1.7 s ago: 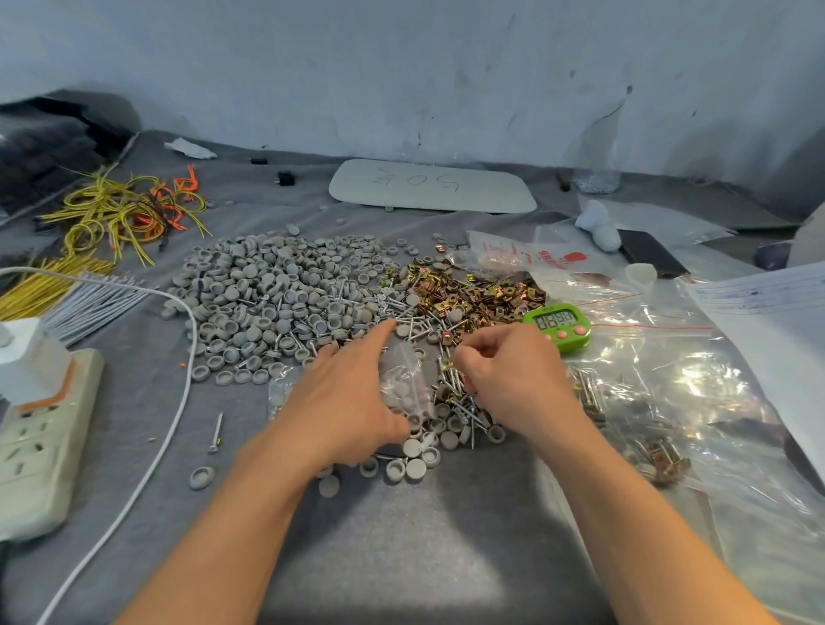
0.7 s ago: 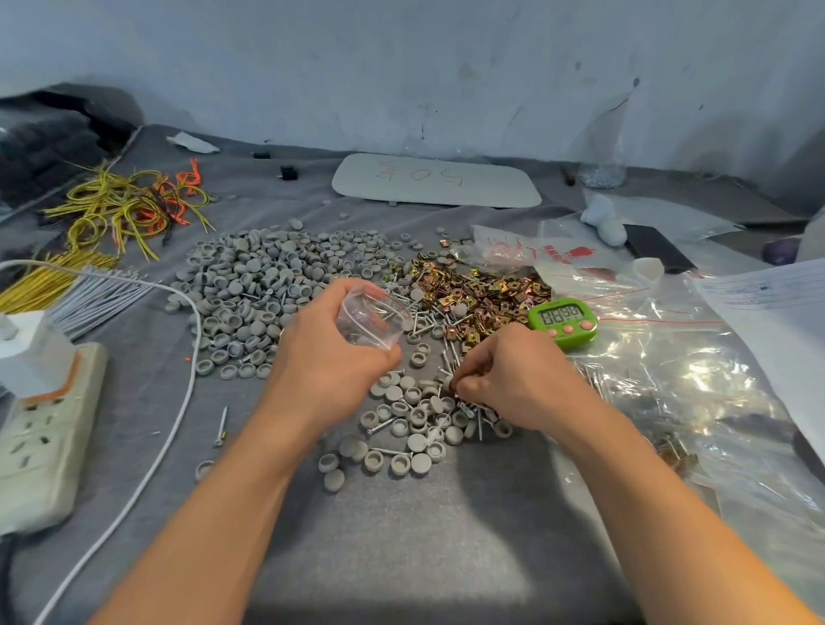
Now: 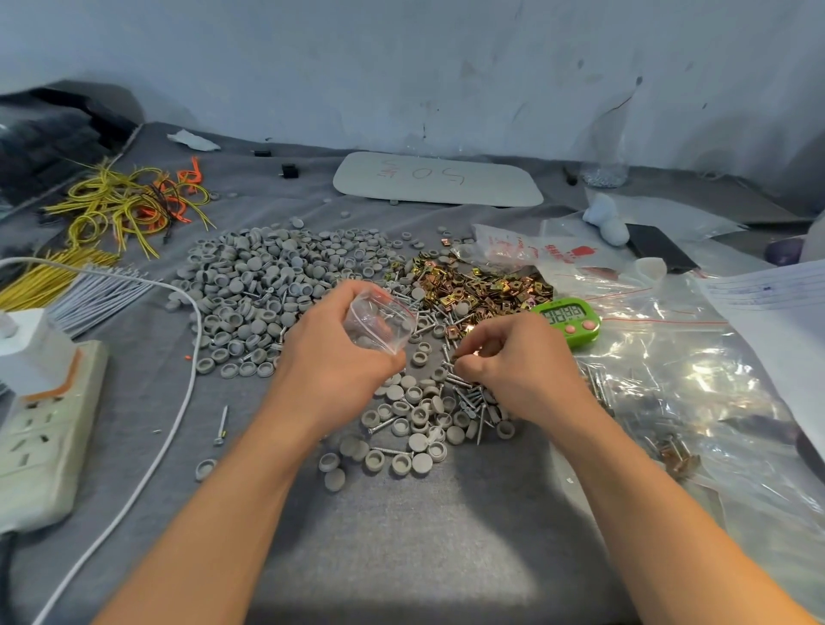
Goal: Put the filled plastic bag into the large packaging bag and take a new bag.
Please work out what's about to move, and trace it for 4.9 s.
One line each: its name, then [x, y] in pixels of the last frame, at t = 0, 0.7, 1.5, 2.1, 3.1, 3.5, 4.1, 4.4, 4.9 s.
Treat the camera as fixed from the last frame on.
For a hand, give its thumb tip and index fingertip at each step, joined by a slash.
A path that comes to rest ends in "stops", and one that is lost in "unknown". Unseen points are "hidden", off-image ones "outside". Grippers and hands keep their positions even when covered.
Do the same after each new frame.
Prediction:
small clear zip bag of hardware: [379, 325] [415, 357] [389, 333] [396, 333] [403, 351] [394, 343] [383, 330] [386, 331] [394, 333]
brass metal clip: [455, 362] [424, 336] hidden hidden hidden hidden hidden hidden hidden
brass metal clip: hidden hidden hidden [454, 331] [414, 312] [393, 318] hidden hidden hidden
left hand: [403, 358]/[396, 306] [448, 369]/[431, 322] [405, 365]/[408, 314] [413, 366]/[416, 314] [431, 370]/[424, 320] [413, 371]/[414, 321] [413, 359]/[402, 311] [415, 363]/[406, 314] [419, 366]/[414, 313]
right hand: [454, 362]/[458, 362] [427, 357]/[422, 331] [494, 365]/[458, 352] [461, 346]/[457, 337] [408, 333]/[401, 318] [402, 328]/[386, 310] [470, 298]/[457, 292] [497, 346]/[482, 345] [480, 350]/[471, 346]

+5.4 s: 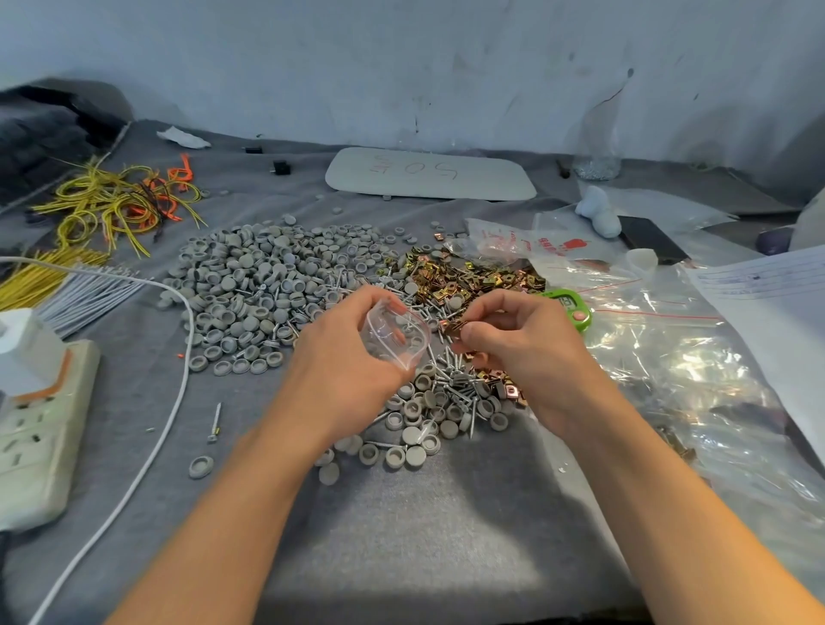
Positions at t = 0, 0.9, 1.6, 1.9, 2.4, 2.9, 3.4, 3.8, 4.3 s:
small clear zip bag of hardware: [394, 335] [390, 333] [399, 341] [400, 340] [399, 341] [400, 342] [374, 322] [377, 313] [375, 331]
brass metal clip: [452, 329] [471, 318] [456, 316] [450, 318] [455, 319] [445, 324] hidden hidden hidden
left hand: [419, 364]/[412, 314] [414, 360]/[404, 310] [413, 362]/[408, 316] [418, 359]/[408, 314] [420, 364]/[411, 316] [437, 363]/[417, 318] [406, 351]/[396, 299] [412, 362]/[368, 249] [339, 285]/[343, 281]
right hand: [463, 339]/[464, 329] [474, 315]/[471, 321] [458, 328]/[448, 311] [454, 315]/[431, 319] [463, 325]/[431, 323] [458, 332]/[431, 323] [441, 295]/[432, 290] [409, 322]/[406, 328] [423, 295]/[421, 295]

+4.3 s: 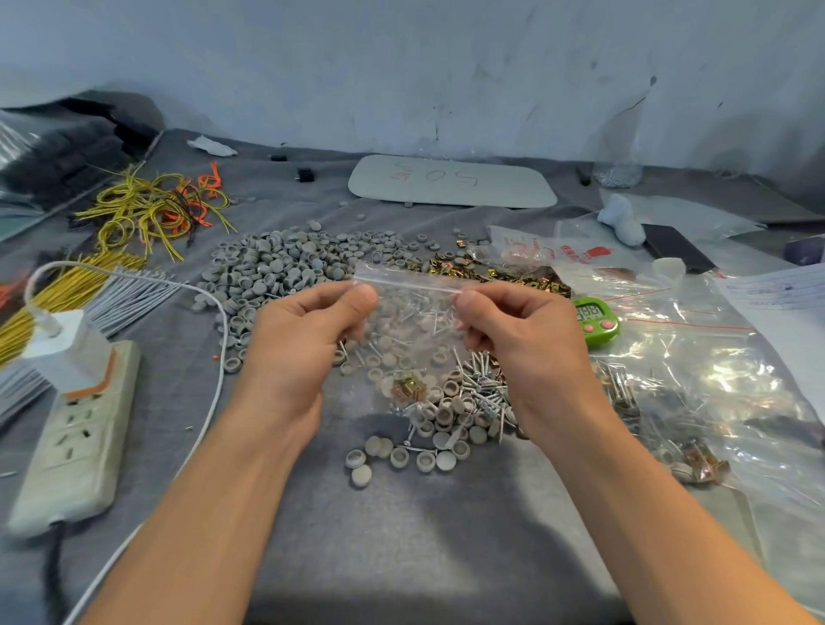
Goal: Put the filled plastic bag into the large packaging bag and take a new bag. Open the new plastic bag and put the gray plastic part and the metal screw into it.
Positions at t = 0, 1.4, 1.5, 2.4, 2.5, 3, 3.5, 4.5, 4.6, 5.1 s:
small clear zip bag of hardware: [407, 338] [408, 361] [408, 362] [454, 309] [463, 307] [441, 286] [529, 324] hidden hidden hidden
new small clear zip bag: hidden hidden hidden hidden hidden hidden hidden [789, 560] [789, 560] [807, 559]
large clear bag with red zip line: [696, 387] [696, 387] [696, 387] [696, 387] [696, 387] [696, 387] [696, 387] [702, 361] [694, 355] [714, 375]
left hand: [375, 293]/[378, 288] [418, 316]/[417, 309] [421, 320]/[416, 311] [427, 323]/[436, 314] [435, 382]/[444, 361] [404, 349]/[413, 324] [434, 330]/[429, 297] [665, 418]/[671, 343] [655, 404]/[663, 335] [690, 421]/[694, 350]
right hand: [453, 303]/[452, 302] [413, 314]/[417, 319] [412, 317]/[417, 321] [442, 328]/[426, 331] [454, 319]/[439, 324] [448, 318]/[442, 329] [498, 335]/[473, 330] [650, 357]/[700, 364] [683, 353]/[720, 365] [764, 483]/[753, 474]

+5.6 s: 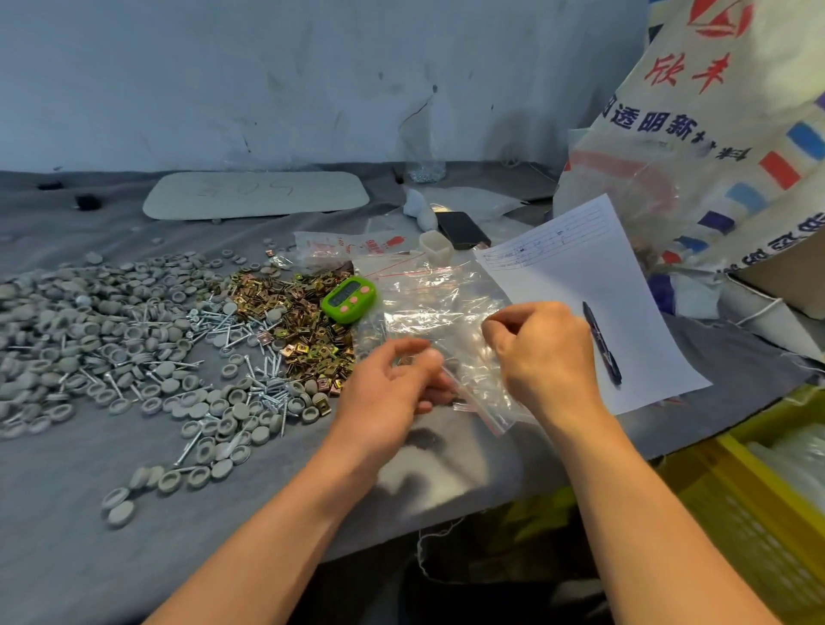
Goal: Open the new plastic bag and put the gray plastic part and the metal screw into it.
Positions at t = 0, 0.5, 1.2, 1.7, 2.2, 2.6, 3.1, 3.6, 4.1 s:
new small clear zip bag: [483, 374] [339, 326] [203, 358] [161, 340] [99, 349] [86, 365] [69, 384] [76, 379] [48, 382]
left hand: [433, 354]/[432, 347] [320, 309]/[314, 302] [236, 308]/[238, 312] [158, 344]/[170, 333] [129, 380]/[115, 357] [121, 388]/[115, 381] [136, 410]/[139, 401] [149, 390]/[159, 385] [150, 408]/[148, 400]
right hand: [489, 323]/[482, 337] [560, 272]/[543, 278] [294, 343]/[284, 344] [169, 365]/[174, 375] [149, 362]/[125, 374] [128, 370]/[100, 399] [138, 384]/[134, 405] [154, 369]/[144, 391] [103, 384]/[122, 407]

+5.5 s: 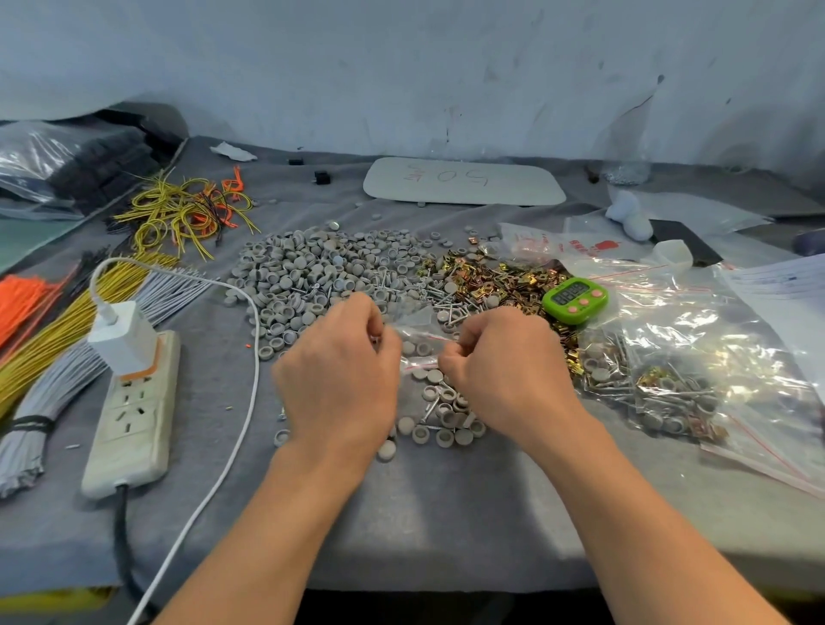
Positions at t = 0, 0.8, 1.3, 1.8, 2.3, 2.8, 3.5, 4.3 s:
new small clear zip bag: [415, 343] [392, 296] [368, 293] [409, 342] [372, 336] [353, 318] [359, 337] [367, 339]
left hand: [385, 329]/[378, 339] [419, 331]/[439, 303] [420, 354]/[440, 280] [404, 379]/[416, 292] [375, 353]/[360, 311] [367, 334]/[341, 298] [340, 352]/[338, 289] [369, 356]/[353, 306]
right hand: [443, 344]/[462, 370] [424, 354]/[411, 359] [404, 351]/[392, 332] [412, 349]/[377, 335] [443, 323]/[422, 299] [426, 360]/[395, 356] [437, 342]/[417, 344] [463, 376]/[427, 380]

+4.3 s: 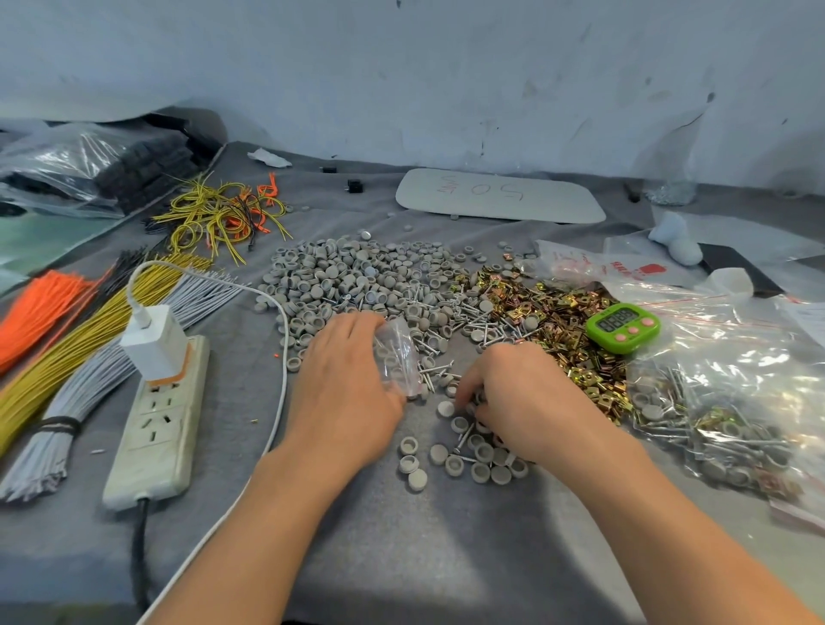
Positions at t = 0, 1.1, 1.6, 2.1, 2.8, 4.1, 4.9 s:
new small clear zip bag: [396, 357] [413, 339] [413, 329] [393, 349] [357, 332] [427, 363] [415, 342]
silver metal screw: [460, 406] [407, 326] hidden hidden hidden hidden hidden
silver metal screw: hidden hidden hidden hidden [469, 382] [427, 355] hidden
left hand: [398, 376]/[384, 322] [459, 370]/[441, 310] [448, 360]/[434, 309] [416, 311]/[425, 306] [380, 297]/[386, 309] [445, 381]/[431, 354] [432, 355]/[419, 327]
right hand: [497, 403]/[457, 404] [411, 321]/[395, 315] [425, 274]/[435, 281] [459, 331]/[460, 352] [475, 364]/[469, 372] [444, 362]/[429, 352] [491, 399]/[461, 397]

